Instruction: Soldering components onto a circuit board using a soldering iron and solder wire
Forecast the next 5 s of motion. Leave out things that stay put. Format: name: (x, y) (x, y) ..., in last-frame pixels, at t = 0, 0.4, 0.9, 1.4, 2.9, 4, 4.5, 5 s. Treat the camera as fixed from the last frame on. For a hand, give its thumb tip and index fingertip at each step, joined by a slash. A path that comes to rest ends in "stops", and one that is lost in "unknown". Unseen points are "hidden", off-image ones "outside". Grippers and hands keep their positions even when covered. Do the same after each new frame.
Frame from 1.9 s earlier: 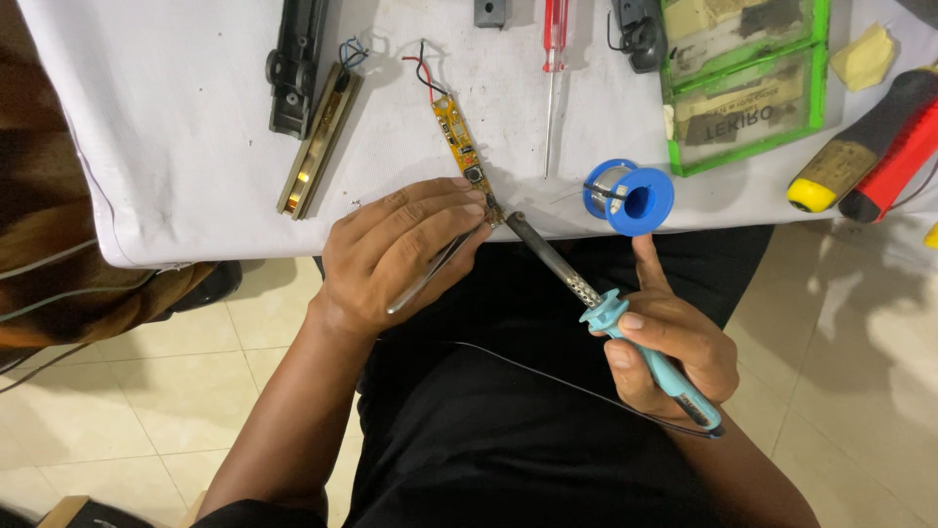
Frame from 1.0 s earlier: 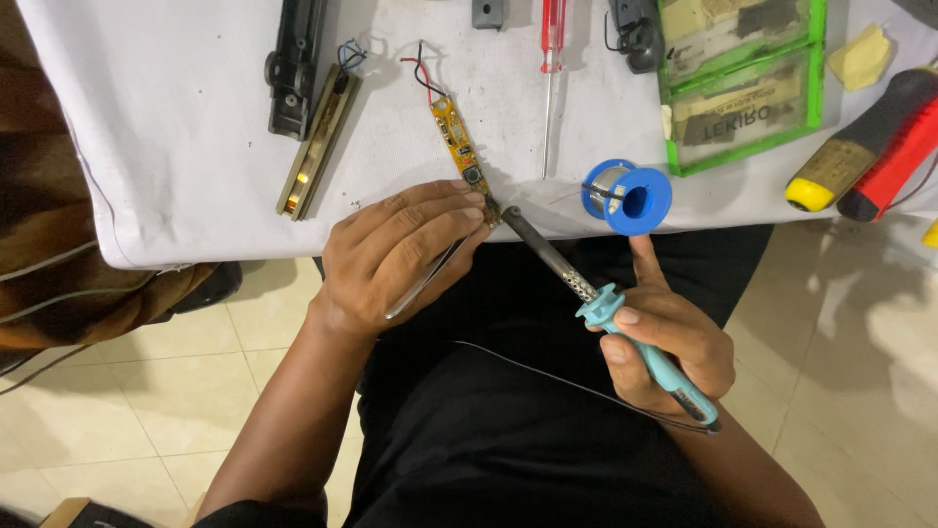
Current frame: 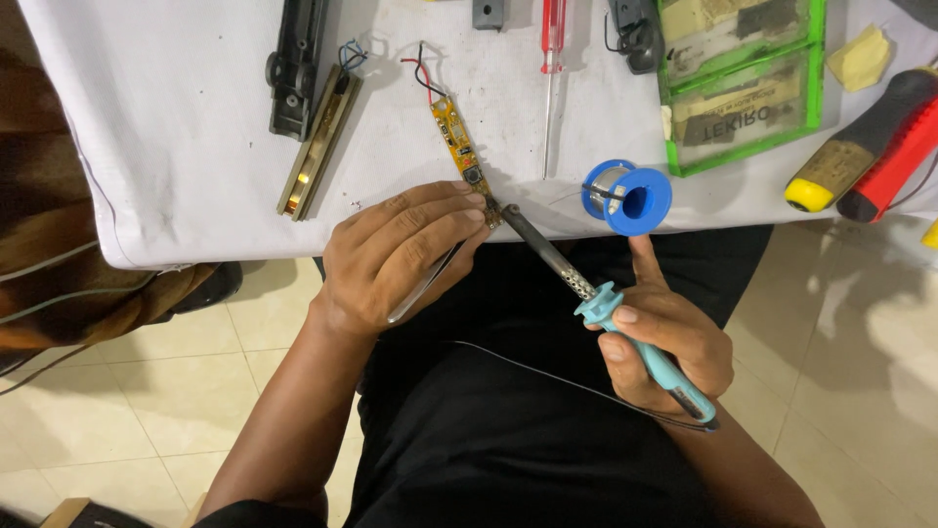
soldering iron with light blue handle: (599, 305) (600, 307) (602, 311) (602, 314) (627, 321) (679, 428) (683, 390) (691, 285)
narrow yellow circuit board with wires: (465, 157) (465, 157) (465, 157) (465, 157) (465, 157) (465, 157) (517, 164) (411, 61)
metal tweezers: (428, 279) (426, 277) (425, 277) (425, 276) (415, 265) (480, 118) hidden hidden
left hand: (490, 221)/(477, 218) (489, 221)/(477, 216) (489, 224)/(475, 217) (489, 224)/(473, 215) (472, 228)/(460, 211) (484, 195)/(463, 141) (525, 210)/(522, 175) (413, 221)/(365, 144)
right hand: (615, 338)/(622, 320) (614, 339)/(621, 320) (617, 343)/(623, 325) (621, 347)/(624, 325) (651, 359)/(648, 334) (697, 463)/(693, 445) (711, 422)/(705, 396) (709, 306)/(711, 251)

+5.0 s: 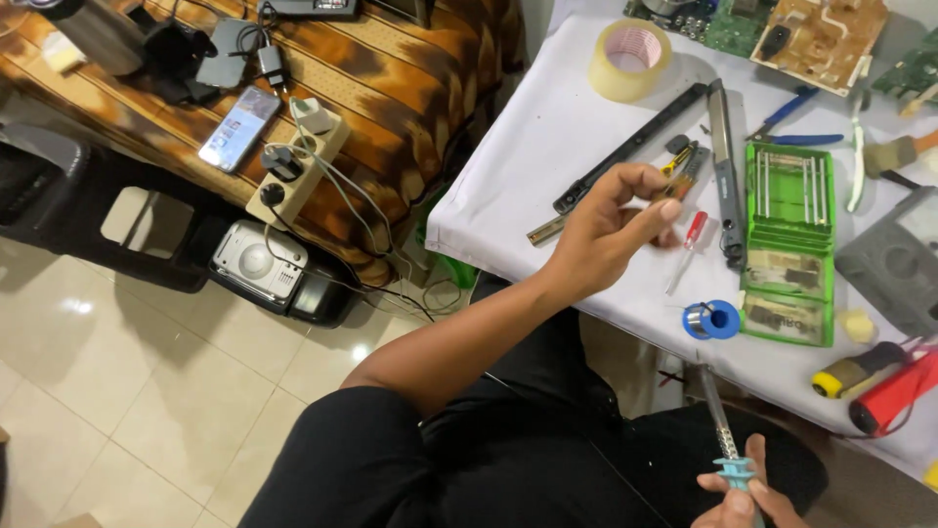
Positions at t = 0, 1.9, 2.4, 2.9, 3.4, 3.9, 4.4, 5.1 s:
soldering iron with light blue handle: (734, 469) hidden hidden (811, 504) (837, 464) (888, 479) outside outside
narrow yellow circuit board with wires: (677, 183) hidden hidden hidden (731, 370) (750, 388) (741, 421) (758, 422)
right hand: (748, 492)/(756, 448) (657, 474)/(672, 451) unknown

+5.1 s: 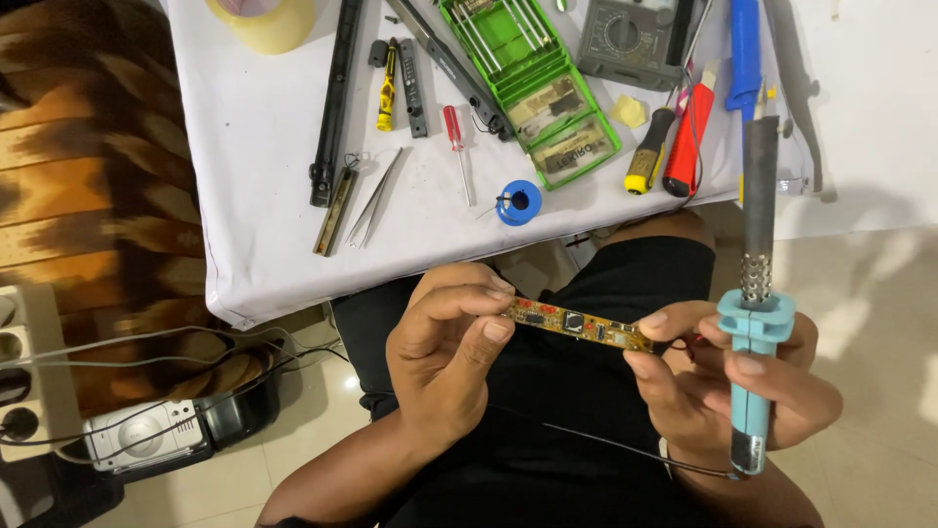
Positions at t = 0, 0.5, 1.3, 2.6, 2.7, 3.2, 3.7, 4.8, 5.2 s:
soldering iron with light blue handle: (756, 314) (754, 307) (768, 311) (740, 284) (682, 283) (638, 281) (720, 241) (689, 272) (660, 313)
narrow yellow circuit board with wires: (577, 324) (573, 320) (580, 325) (568, 297) (540, 296) (392, 228) (444, 203) (453, 201) (453, 201)
left hand: (500, 319)/(501, 305) (501, 320)/(496, 306) (506, 327)/(500, 315) (501, 306)/(498, 289) (482, 308)/(480, 287) (401, 274)/(391, 269) (470, 261)/(467, 236) (393, 291)/(390, 271) (441, 243)/(451, 231)
right hand: (641, 354)/(743, 364) (644, 346)/(743, 356) (656, 346)/(759, 361) (631, 318)/(729, 324) (601, 320)/(663, 319) (583, 324)/(629, 311) (693, 275)/(672, 266) (683, 303)/(656, 290) (656, 355)/(663, 336)

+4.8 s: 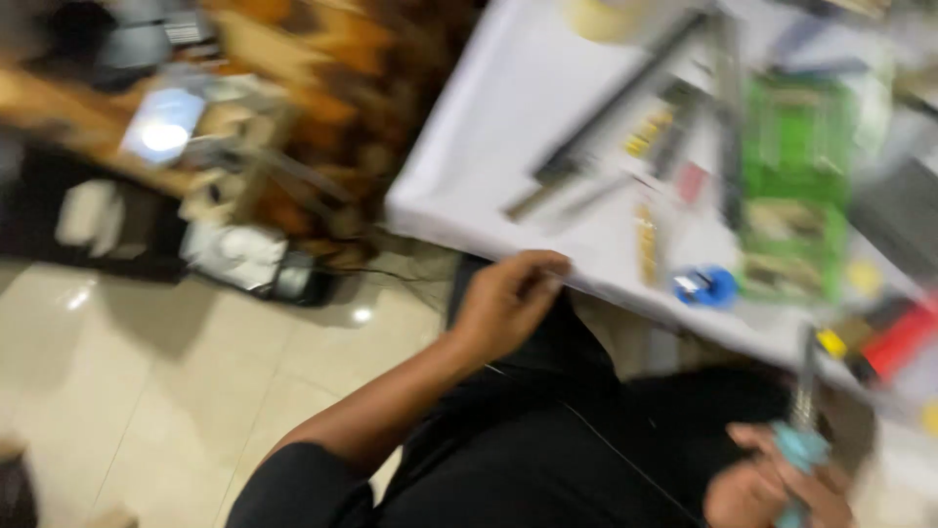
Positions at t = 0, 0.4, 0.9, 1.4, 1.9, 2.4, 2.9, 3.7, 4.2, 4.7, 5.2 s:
soldering iron with light blue handle: (799, 444) (799, 468) (806, 466) (799, 460) (796, 464) (828, 451) (773, 439) (751, 433) (754, 419) (732, 403) (735, 415)
blue spool of solder wire: (705, 286) (705, 286) (705, 286) (705, 286) (705, 286) (689, 352) (647, 378) (645, 423) (638, 431) (631, 412) (633, 416)
left hand: (555, 282)/(564, 265) (629, 273)/(647, 269) (631, 247)/(650, 240) (637, 255)/(651, 242) (699, 308)/(767, 266) (706, 371)/(709, 337) (676, 413)/(688, 361) (662, 427)/(679, 406) (648, 433)/(665, 411) (647, 391)/(672, 401) (645, 405)/(669, 391)
right hand: (774, 467)/(749, 436) (775, 501)/(785, 489) (784, 501)/(788, 491) (781, 498)/(784, 483) (777, 500)/(780, 488) (746, 461)/(805, 476) (703, 439)/(757, 463) (685, 440)/(739, 459) (693, 430)/(739, 441) (679, 411)/(727, 424) (680, 426)/(719, 436)

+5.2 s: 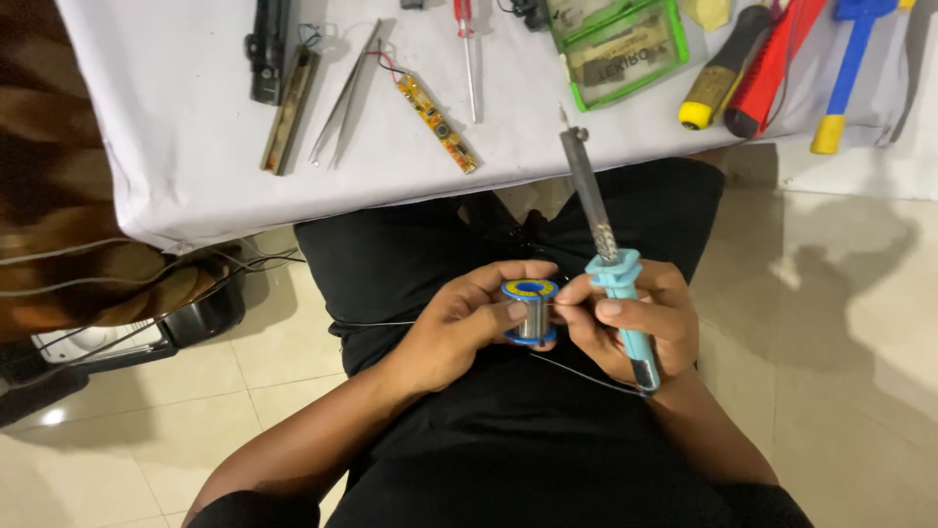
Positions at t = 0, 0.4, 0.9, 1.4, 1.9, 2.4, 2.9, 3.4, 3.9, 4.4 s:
soldering iron with light blue handle: (614, 271) (628, 284) (664, 270) (642, 267) (625, 221) (584, 203) stops
blue spool of solder wire: (529, 311) (489, 298) (445, 221) (408, 156) (395, 114) (400, 118) stops
left hand: (524, 309)/(550, 267) (539, 307)/(518, 278) (477, 205)/(464, 192) (457, 141)/(439, 126) (439, 119)/(425, 88) (442, 116)/(428, 93) (441, 117)/(431, 94) (440, 116)/(439, 100) stops
right hand: (567, 309)/(604, 306) (596, 315)/(597, 303) (621, 333)/(655, 308) (645, 312)/(649, 289) (638, 241)/(662, 229) (602, 215)/(618, 202) (604, 223)/(612, 211) stops

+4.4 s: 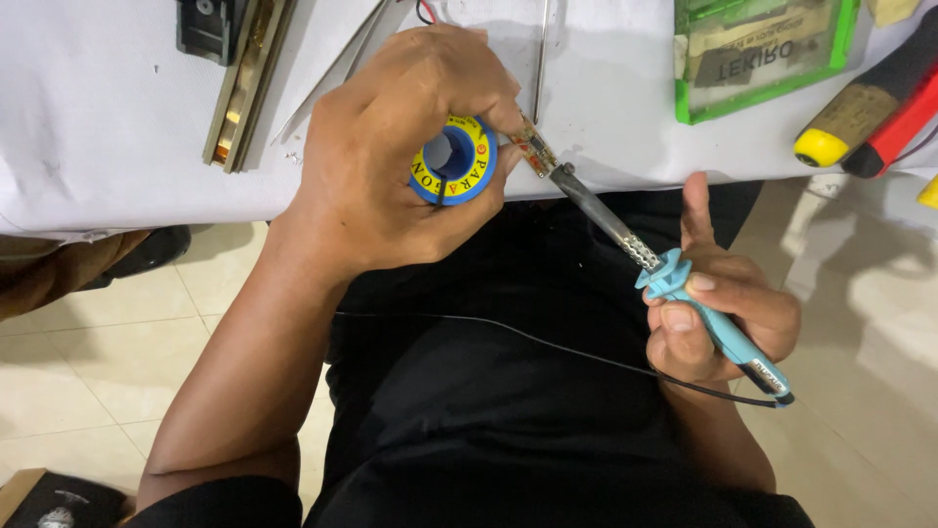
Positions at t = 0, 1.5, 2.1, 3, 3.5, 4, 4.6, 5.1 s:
soldering iron with light blue handle: (664, 274) (665, 273) (666, 272) (675, 276) (666, 275) (665, 273) (666, 273) (681, 288)
right hand: (689, 304)/(699, 288) (692, 300)/(697, 283) (693, 299)/(701, 282) (703, 300)/(718, 287) (696, 302)/(707, 286) (692, 301)/(700, 282) (695, 298)/(707, 283) (709, 316)/(712, 295)

